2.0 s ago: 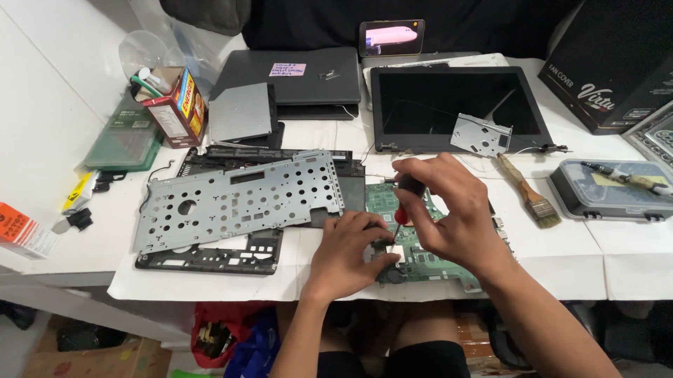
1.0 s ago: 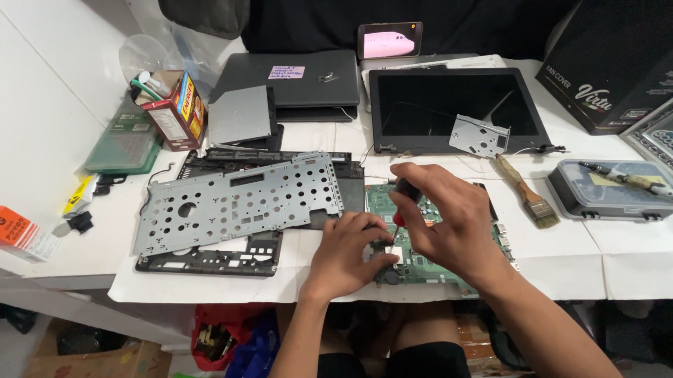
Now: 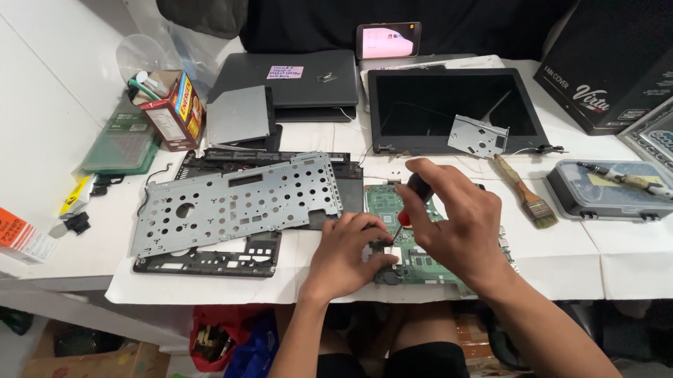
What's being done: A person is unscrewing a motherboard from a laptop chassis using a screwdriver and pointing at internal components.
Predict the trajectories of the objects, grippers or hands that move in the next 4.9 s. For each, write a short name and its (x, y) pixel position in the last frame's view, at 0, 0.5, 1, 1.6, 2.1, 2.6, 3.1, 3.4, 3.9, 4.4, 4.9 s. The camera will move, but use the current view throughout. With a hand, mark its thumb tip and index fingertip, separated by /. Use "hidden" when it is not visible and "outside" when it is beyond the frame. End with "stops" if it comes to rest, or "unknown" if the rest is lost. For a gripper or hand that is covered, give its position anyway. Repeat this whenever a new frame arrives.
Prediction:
red and black screwdriver: (410, 209) (416, 207) (407, 208) (394, 209) (399, 212) (401, 211) (400, 210) (444, 144) (457, 131) (449, 134) (449, 136)
left hand: (395, 261)/(392, 246) (394, 261)/(392, 247) (395, 260)/(391, 245) (395, 260)/(390, 246) (397, 256)/(391, 246) (394, 256)/(389, 245) (393, 257)/(386, 246) (392, 258)/(390, 246) (392, 254)/(389, 245) (422, 325)/(433, 271) (310, 244)/(327, 222)
right hand: (404, 186)/(405, 164) (401, 199)/(411, 169) (407, 209)/(395, 169) (380, 204)/(375, 171) (405, 201)/(382, 176) (407, 210)/(401, 193) (400, 203)/(401, 186) (478, 112)/(475, 102) (494, 103)/(493, 106) (482, 103)/(482, 107) (483, 102)/(483, 106)

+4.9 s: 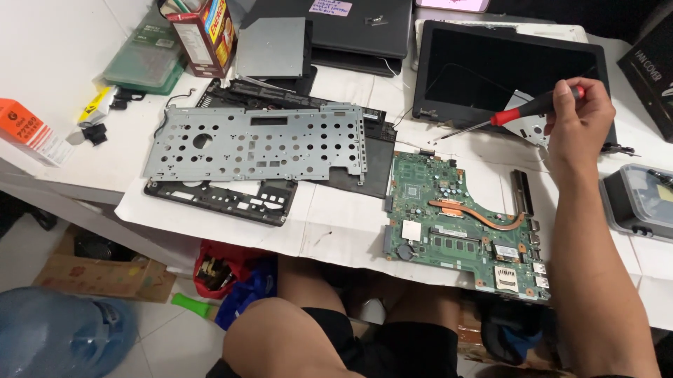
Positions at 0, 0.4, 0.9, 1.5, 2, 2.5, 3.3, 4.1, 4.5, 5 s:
left hand: (335, 208)/(357, 187) (433, 282)/(477, 214) (533, 261)/(571, 183) (429, 131)/(424, 127) (436, 146)/(427, 133) (434, 142)/(428, 143) (432, 139)/(426, 149) (434, 136)/(425, 148) (435, 134)/(425, 148) (435, 134)/(434, 142)

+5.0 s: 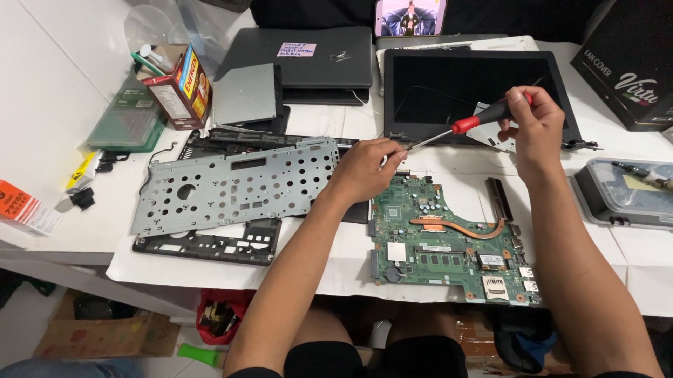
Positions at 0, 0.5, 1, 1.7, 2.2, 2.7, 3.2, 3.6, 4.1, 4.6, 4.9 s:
red and black screwdriver: (469, 123) (468, 122) (468, 123) (462, 129) (460, 129) (457, 132) (456, 134) (456, 130) (464, 126) stops
left hand: (402, 154)/(403, 161) (403, 153)/(403, 160) (403, 153)/(405, 157) (399, 151)/(396, 162) (396, 152)/(394, 161) (394, 157)/(391, 164) (393, 160)/(387, 164) (395, 152)/(390, 152) (412, 162)/(394, 145) (407, 156)/(402, 153) (404, 157)/(399, 151)
right hand: (511, 92)/(508, 97) (512, 91)/(509, 99) (511, 92)/(508, 100) (492, 110)/(496, 109) (487, 111)/(495, 109) (483, 105)/(488, 116) (481, 106)/(487, 117) (482, 104)/(481, 116) (499, 98)/(497, 105) stops

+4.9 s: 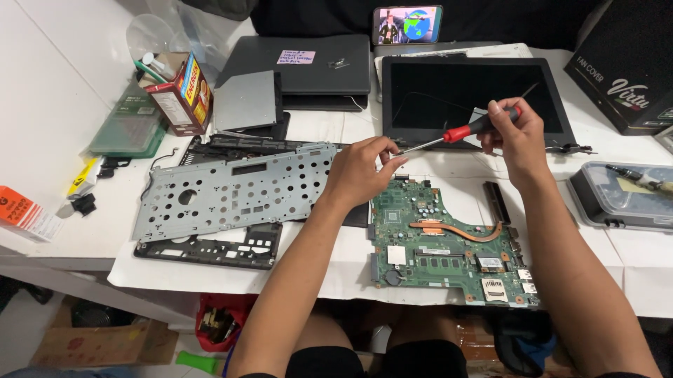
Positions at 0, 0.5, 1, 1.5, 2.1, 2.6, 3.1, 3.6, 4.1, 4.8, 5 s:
red and black screwdriver: (460, 133) (459, 132) (459, 136) (458, 135) (456, 137) (478, 128) (462, 217) (442, 218) (444, 222) stops
left hand: (402, 161)/(397, 156) (397, 157)/(395, 159) (397, 161)/(395, 163) (397, 163)/(397, 165) (394, 165)/(394, 165) (395, 168)/(391, 141) (404, 301)/(398, 260) (403, 289)/(397, 263) (403, 287)/(385, 258) stops
right hand: (492, 104)/(490, 111) (492, 104)/(490, 111) (488, 107)/(487, 112) (485, 114)/(488, 110) (479, 113)/(483, 116) (509, 105)/(523, 99) (471, 200)/(497, 159) (445, 214)/(471, 171) (448, 214)/(478, 172) stops

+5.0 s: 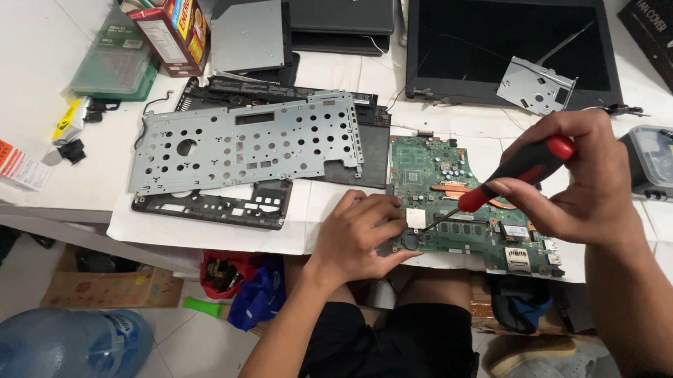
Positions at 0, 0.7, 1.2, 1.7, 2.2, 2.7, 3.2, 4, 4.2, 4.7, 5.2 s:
red and black screwdriver: (484, 193) (481, 191) (476, 191) (474, 192) (471, 193) (466, 193) (454, 196) (452, 192) (451, 196) (453, 198) (454, 201)
left hand: (420, 256)/(404, 228) (418, 251)/(403, 223) (419, 249)/(402, 224) (418, 250)/(402, 223) (419, 250)/(403, 224) (421, 249)/(412, 232) stops
right hand: (489, 185)/(534, 138) (490, 184)/(533, 138) (481, 188)/(522, 139) (480, 189)/(518, 144) (477, 190)/(514, 142) (465, 190)/(497, 136) (448, 202)/(482, 145) (482, 178)/(467, 129) (445, 196)/(465, 142) (457, 191)/(462, 144) (489, 180)/(470, 144)

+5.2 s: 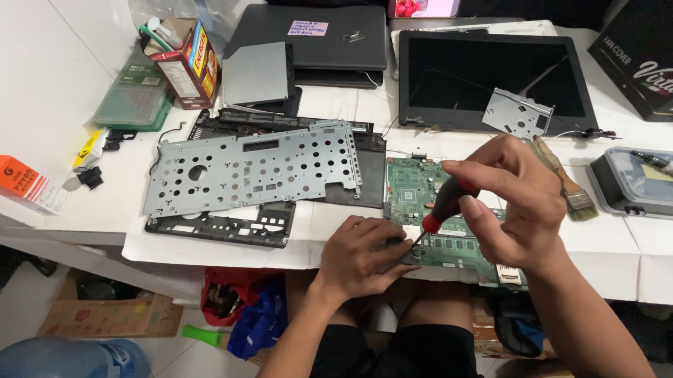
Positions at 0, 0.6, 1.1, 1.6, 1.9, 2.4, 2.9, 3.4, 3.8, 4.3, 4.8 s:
right hand: (468, 195)/(450, 164) (454, 199)/(448, 168) (432, 204)/(443, 171) (435, 207)/(453, 173) (477, 199)/(452, 163) (473, 203)/(448, 157) (473, 200)/(456, 170) (454, 211)/(450, 179) (455, 211)/(445, 173) (463, 208)/(448, 173) (464, 210)/(428, 165)

